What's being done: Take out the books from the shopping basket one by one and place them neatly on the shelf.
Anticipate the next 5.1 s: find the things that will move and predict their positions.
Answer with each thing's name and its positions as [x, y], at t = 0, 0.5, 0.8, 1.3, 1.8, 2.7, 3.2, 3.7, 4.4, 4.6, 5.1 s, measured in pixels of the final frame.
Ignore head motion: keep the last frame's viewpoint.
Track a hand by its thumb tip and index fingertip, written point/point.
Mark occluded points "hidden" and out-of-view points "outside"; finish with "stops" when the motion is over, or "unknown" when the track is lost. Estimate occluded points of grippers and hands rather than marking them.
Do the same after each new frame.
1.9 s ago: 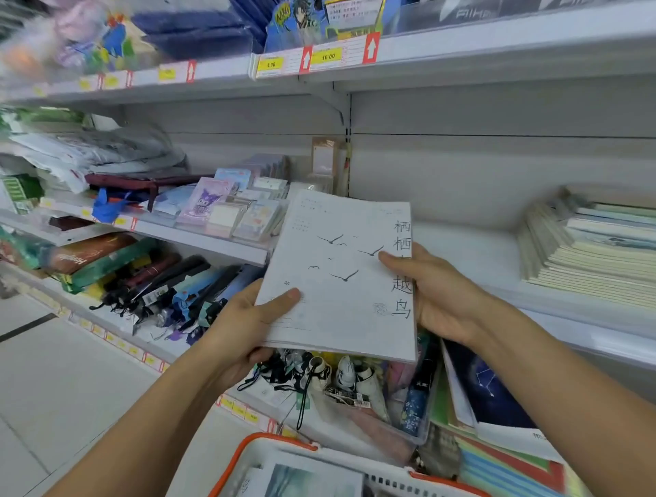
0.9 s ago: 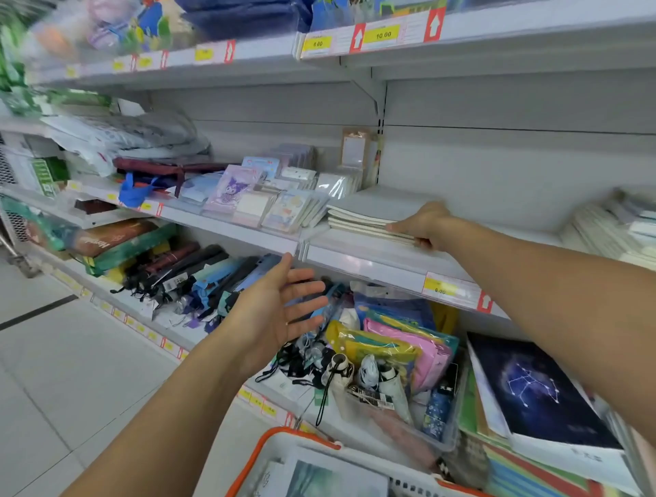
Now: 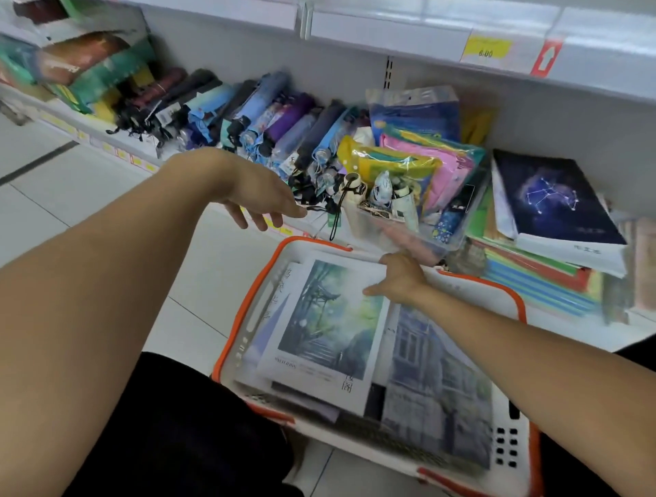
notebook with green pavilion painting: [328, 328] [345, 225] [356, 204] [286, 183] [274, 189] hidden hidden hidden hidden hidden hidden
notebook with blue house cover: [439, 384] [439, 384] [439, 384] [439, 384] [440, 386] [394, 188] [335, 71] outside outside outside outside
left hand: [308, 211]/[298, 216] [331, 178]/[319, 182] [330, 193]/[322, 194] [287, 158]/[292, 156] [283, 170]/[287, 165] [390, 190]/[378, 184] [289, 92]/[299, 97] outside outside outside/[247, 3] [262, 4]/[269, 25]
right hand: [362, 294]/[381, 267] [410, 168]/[400, 158] [438, 148]/[393, 137] [388, 299]/[378, 276] [434, 326]/[416, 311] [407, 157]/[404, 131] [399, 86]/[392, 101] [377, 62]/[372, 28] outside outside outside

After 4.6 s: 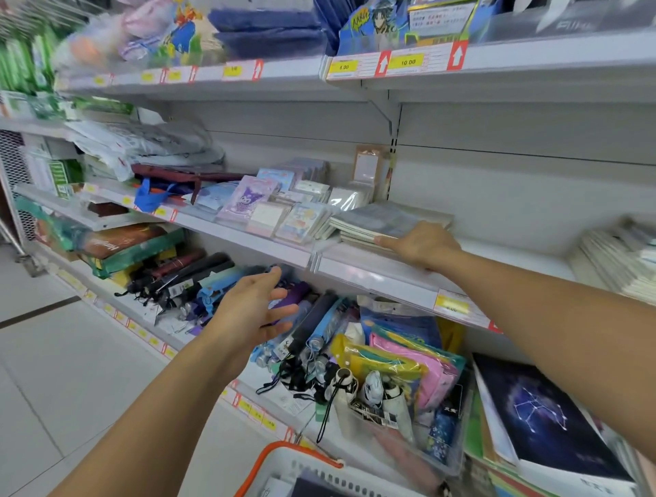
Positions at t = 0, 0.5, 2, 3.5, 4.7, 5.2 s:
notebook with blue house cover: [390, 219] [395, 215] hidden [437, 243] hidden hidden
white notebook with purple lettering: hidden hidden outside [375, 436] hidden hidden
white notebook with moon drawing: outside outside outside [439, 448] [416, 264] [399, 214]
left hand: [276, 266]/[279, 272] [290, 276]/[292, 286] [319, 435]/[312, 437] [392, 326]/[400, 367] [324, 274]/[336, 285] [289, 255]/[314, 268]
right hand: [370, 236]/[409, 248] [392, 232]/[420, 236] [353, 410]/[374, 371] [357, 308]/[364, 342] [433, 278]/[425, 270] [401, 223]/[425, 232]

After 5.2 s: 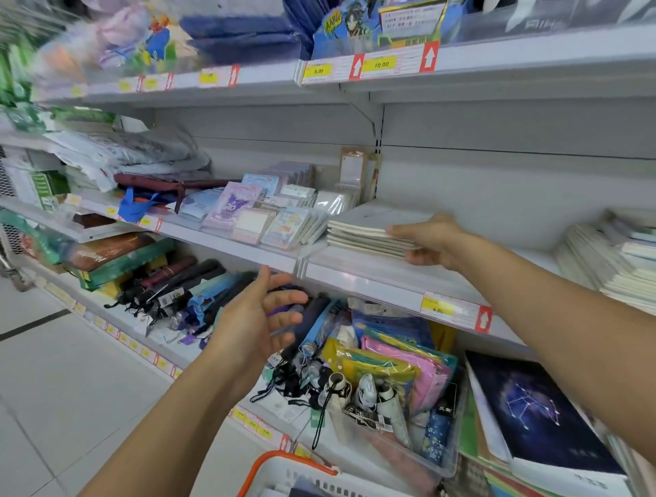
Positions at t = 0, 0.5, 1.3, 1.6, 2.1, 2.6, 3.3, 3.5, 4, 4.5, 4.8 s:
white notebook with moon drawing: [381, 217] [375, 213] hidden hidden hidden hidden [400, 230] stops
dark navy notebook: [308, 490] [308, 490] outside outside [268, 468] [239, 452] outside outside outside [403, 324] [429, 317]
pale green notebook: outside outside outside outside outside outside outside outside outside [332, 354] [354, 339]
left hand: [268, 265]/[296, 277] [268, 272]/[298, 289] [325, 457]/[311, 459] [326, 456]/[309, 453] [278, 416]/[284, 397] [258, 405]/[252, 382] [383, 402]/[387, 407] [375, 389]/[377, 415] [369, 350]/[364, 382] [247, 291]/[267, 288] [279, 290]/[300, 290]
right hand: [385, 226]/[410, 233] [388, 224]/[418, 235] outside outside [344, 453]/[333, 482] outside [389, 350]/[389, 359] [374, 346]/[376, 364] [360, 314]/[350, 342] [377, 345]/[349, 362] [397, 338]/[374, 319]

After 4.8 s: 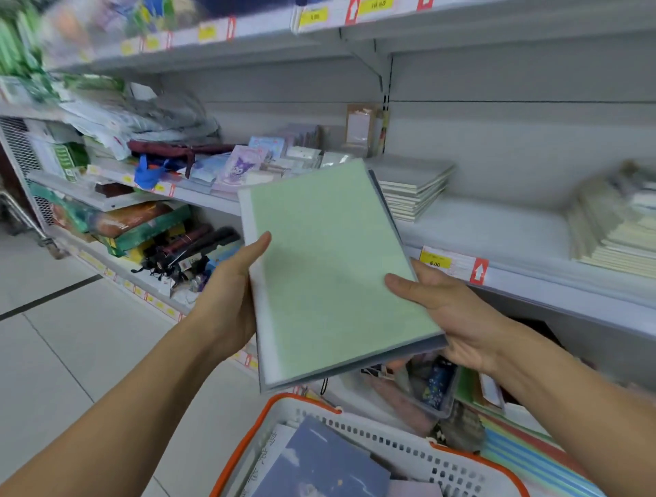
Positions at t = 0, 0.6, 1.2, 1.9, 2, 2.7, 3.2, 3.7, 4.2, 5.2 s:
dark navy notebook: [402, 251] [467, 183] hidden hidden hidden hidden hidden hidden hidden hidden
pale green notebook: [333, 272] [388, 204] [382, 155] [381, 159] [382, 158] [382, 171] stops
lavender cloud notebook: [323, 466] [323, 466] [323, 466] [323, 466] [323, 466] [323, 466] outside [294, 414] [262, 392] [222, 354]
notebook with watercolor field cover: outside outside outside outside outside outside outside outside outside [231, 416]
left hand: [275, 239]/[298, 242] [321, 246]/[325, 250] [276, 235]/[282, 233] [281, 239]/[284, 236] [288, 242]/[289, 239] [308, 345]/[285, 356] [297, 401]/[286, 399] [291, 358]/[291, 368] [270, 339]/[262, 345] [319, 343]/[317, 319]
right hand: [385, 282]/[366, 267] [419, 265]/[393, 250] [412, 175]/[403, 175] [389, 176]/[412, 181] [388, 175]/[413, 181] [336, 306]/[351, 305] [357, 477]/[358, 470] [376, 349]/[356, 349] outside [304, 270]/[299, 282]

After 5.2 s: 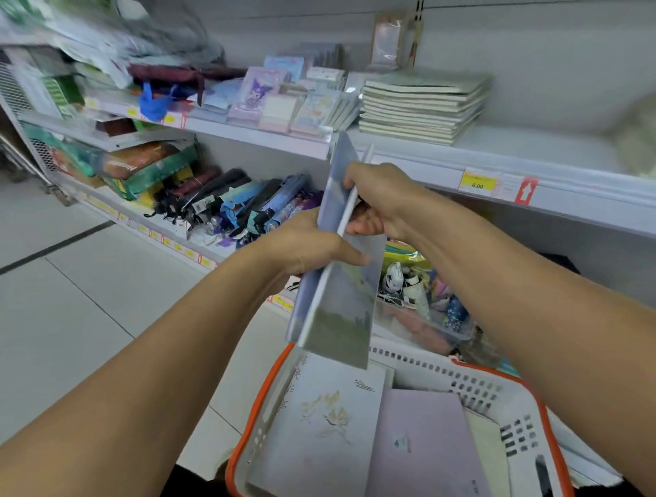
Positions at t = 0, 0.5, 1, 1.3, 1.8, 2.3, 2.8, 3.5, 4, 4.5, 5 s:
notebook with watercolor field cover: [346, 277] [301, 137] [439, 34] [443, 35] [436, 52] [426, 60] hidden hidden hidden hidden [424, 64]
white notebook with gold illustration: [323, 425] [323, 425] [323, 425] [323, 425] [323, 425] [323, 425] [325, 429] [356, 311] [298, 296] [310, 298] [283, 246]
pale pink notebook: [425, 446] [425, 446] [425, 446] [425, 446] [425, 446] [425, 446] [425, 446] [425, 446] [407, 450] [406, 349] [315, 223]
left hand: [369, 256]/[362, 236] [277, 167]/[292, 166] [355, 127]/[352, 142] [314, 66]/[329, 89] [325, 101]/[339, 114] [338, 126]/[349, 138] [325, 310]/[310, 314] [345, 274]/[336, 285] [294, 262]/[289, 256] [318, 263]/[308, 266] [288, 149]/[321, 189]
right hand: [348, 187]/[343, 199] [363, 180]/[358, 183] [446, 133]/[444, 115] [461, 87]/[451, 87] [428, 78]/[458, 96] [435, 77]/[469, 77] [355, 386]/[379, 389] [404, 283]/[397, 271] [404, 454]/[404, 391] [396, 298]/[392, 290] [272, 207]/[275, 202]

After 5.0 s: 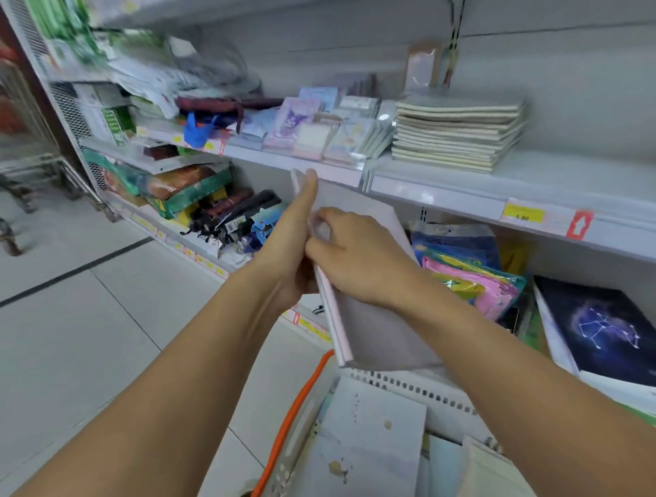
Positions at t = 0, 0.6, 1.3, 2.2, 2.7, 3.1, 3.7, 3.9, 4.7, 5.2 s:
pale pink notebook: [374, 297] [357, 119] [487, 49] [451, 54] [471, 21] stops
left hand: [325, 182]/[355, 220] [272, 143]/[294, 155] [352, 158]/[370, 174] [333, 170]/[349, 179] [335, 173]/[347, 182] [345, 176]/[354, 187] [360, 179]/[369, 187] [364, 183]/[372, 193] [359, 183]/[368, 191] [355, 183]/[365, 190]
right hand: [306, 239]/[309, 233] [417, 215]/[402, 202] [510, 88]/[516, 100] [401, 115]/[403, 70] [392, 114]/[398, 107] [397, 123]/[400, 107] [488, 101]/[480, 95] [455, 106]/[462, 96] [462, 108]/[496, 110] [443, 105]/[485, 47]

